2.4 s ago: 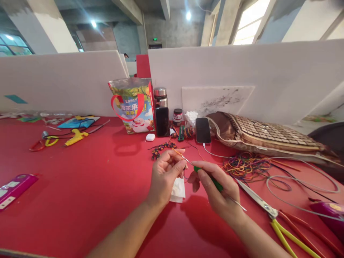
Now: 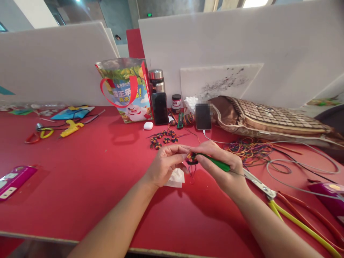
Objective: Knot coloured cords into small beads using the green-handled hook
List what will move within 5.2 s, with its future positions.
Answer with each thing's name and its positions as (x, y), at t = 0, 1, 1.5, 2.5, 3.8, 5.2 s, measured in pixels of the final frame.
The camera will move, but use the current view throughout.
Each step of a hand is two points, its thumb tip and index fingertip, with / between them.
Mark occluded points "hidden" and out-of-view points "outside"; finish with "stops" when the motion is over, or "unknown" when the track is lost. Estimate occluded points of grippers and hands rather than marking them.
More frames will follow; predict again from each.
green-handled hook: (216, 163) (218, 167) (215, 169) (212, 171) (215, 158) (223, 158)
knotted cord bead with loose cord ends: (191, 158) (190, 156) (190, 157) (189, 155) (184, 154) (179, 163)
left hand: (193, 155)/(192, 156) (194, 153)/(191, 145) (195, 152)/(191, 146) (195, 150)/(186, 139) (191, 149)/(184, 139) (184, 161)/(190, 152)
right hand: (196, 156)/(189, 151) (199, 158)/(191, 152) (196, 160)/(189, 153) (195, 160)/(189, 152) (203, 150)/(196, 148) (210, 156)/(204, 156)

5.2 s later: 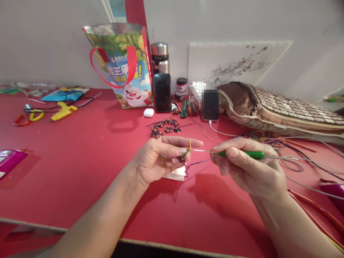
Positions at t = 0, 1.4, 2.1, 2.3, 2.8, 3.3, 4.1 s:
green-handled hook: (243, 154) (219, 144) (220, 147) (222, 145) (222, 146) (226, 146) (227, 154)
knotted cord bead with loose cord ends: (184, 156) (193, 149) (197, 147) (202, 147) (200, 148) (202, 143) (196, 143)
left hand: (191, 155)/(198, 144) (202, 146)/(197, 133) (210, 158)/(201, 134) (203, 150)/(199, 132) (203, 148)/(198, 130) (202, 143)/(195, 126) (200, 141)/(192, 128)
right hand: (227, 150)/(216, 150) (208, 137)/(200, 138) (202, 147)/(203, 140) (209, 144)/(208, 138) (208, 144)/(209, 138) (206, 142)/(208, 136) (203, 143)/(199, 139)

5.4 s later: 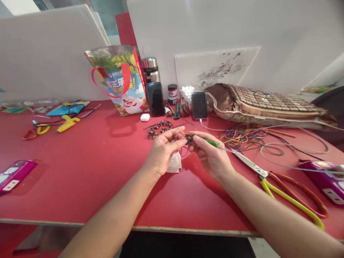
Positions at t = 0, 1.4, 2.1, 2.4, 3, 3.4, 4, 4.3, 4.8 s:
green-handled hook: (210, 143) (207, 142) (206, 149) (205, 149) (205, 149) (201, 150) (208, 143) (212, 143) (216, 142)
knotted cord bead with loose cord ends: (189, 140) (187, 138) (184, 140) (186, 142) (183, 141) (185, 144) (181, 143) (177, 143) (174, 144)
left hand: (190, 141)/(184, 129) (189, 138)/(183, 127) (188, 138)/(182, 128) (190, 139)/(184, 129) (188, 138)/(182, 128) (191, 141)/(184, 129) (184, 141)/(183, 127) (180, 142)/(184, 128) (177, 143)/(186, 126)
right hand: (191, 138)/(190, 133) (190, 140)/(192, 132) (192, 142)/(187, 137) (192, 144)/(186, 137) (194, 142)/(187, 138) (190, 144)/(185, 139) (199, 138)/(190, 137) (203, 137)/(194, 136) (209, 138)/(199, 139)

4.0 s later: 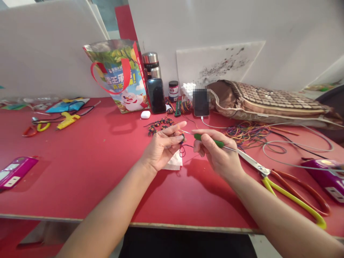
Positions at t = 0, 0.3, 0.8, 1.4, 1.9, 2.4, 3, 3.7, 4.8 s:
green-handled hook: (211, 140) (214, 140) (219, 139) (211, 140) (210, 140) (208, 142) (209, 142) (212, 141) (214, 141)
knotted cord bead with loose cord ends: (182, 140) (178, 140) (176, 141) (190, 146) (190, 145) (187, 142) (184, 141) (176, 140) (178, 145)
left hand: (185, 138)/(184, 124) (182, 139)/(185, 125) (178, 140)/(188, 123) (195, 144)/(194, 131) (195, 139)/(192, 132) (190, 137)/(186, 127) (188, 137)/(185, 127) (178, 136)/(182, 129) (180, 142)/(186, 135)
right hand: (201, 135)/(192, 134) (206, 134)/(196, 133) (212, 135)/(201, 136) (205, 132)/(194, 135) (203, 131)/(194, 136) (199, 133)/(191, 136) (202, 134)/(193, 135) (203, 134)/(194, 134) (204, 133)/(196, 138)

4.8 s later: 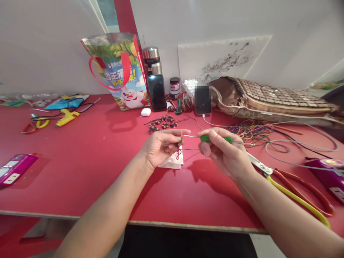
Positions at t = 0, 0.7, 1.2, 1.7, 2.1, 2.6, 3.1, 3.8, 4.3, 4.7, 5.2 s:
green-handled hook: (217, 140) (213, 138) (209, 142) (211, 142) (218, 141) (221, 139) (209, 141) (200, 145) (183, 130) (172, 125) (174, 125)
knotted cord bead with loose cord ends: (179, 143) (184, 140) (186, 144) (180, 141) (177, 143) (177, 144) (186, 146) (180, 143) (170, 134) (164, 132) (166, 134)
left hand: (181, 140)/(187, 133) (190, 133)/(189, 127) (193, 136)/(187, 121) (186, 133)/(186, 121) (181, 134)/(185, 123) (180, 137)/(186, 125) (193, 138)/(192, 130) (189, 133)/(184, 137) (174, 122)/(168, 124) (164, 121)/(160, 121) (165, 121)/(162, 123)
right hand: (207, 131)/(198, 137) (207, 128)/(197, 132) (199, 132)/(192, 137) (204, 135)/(193, 134) (209, 131)/(199, 133) (213, 131)/(202, 134) (202, 132)/(192, 134) (187, 142)/(182, 134) (178, 139)/(174, 120) (199, 137)/(190, 115) (194, 142)/(183, 121)

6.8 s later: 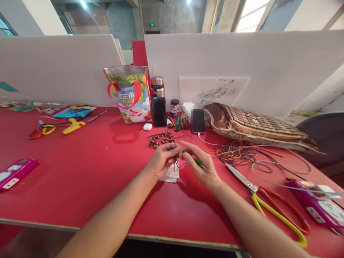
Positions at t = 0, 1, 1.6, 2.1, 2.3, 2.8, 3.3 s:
green-handled hook: (195, 159) (201, 157) (206, 152) stops
knotted cord bead with loose cord ends: (177, 157) (181, 154) (186, 153) (187, 148) stops
left hand: (185, 148)/(180, 150) (193, 158)/(189, 144) (193, 157)/(192, 147) (189, 146)/(187, 140) (187, 147)/(185, 140) (186, 146)/(185, 140) (190, 150)/(186, 140)
right hand: (182, 155)/(178, 143) (185, 152)/(184, 150) (189, 148)/(193, 146) stops

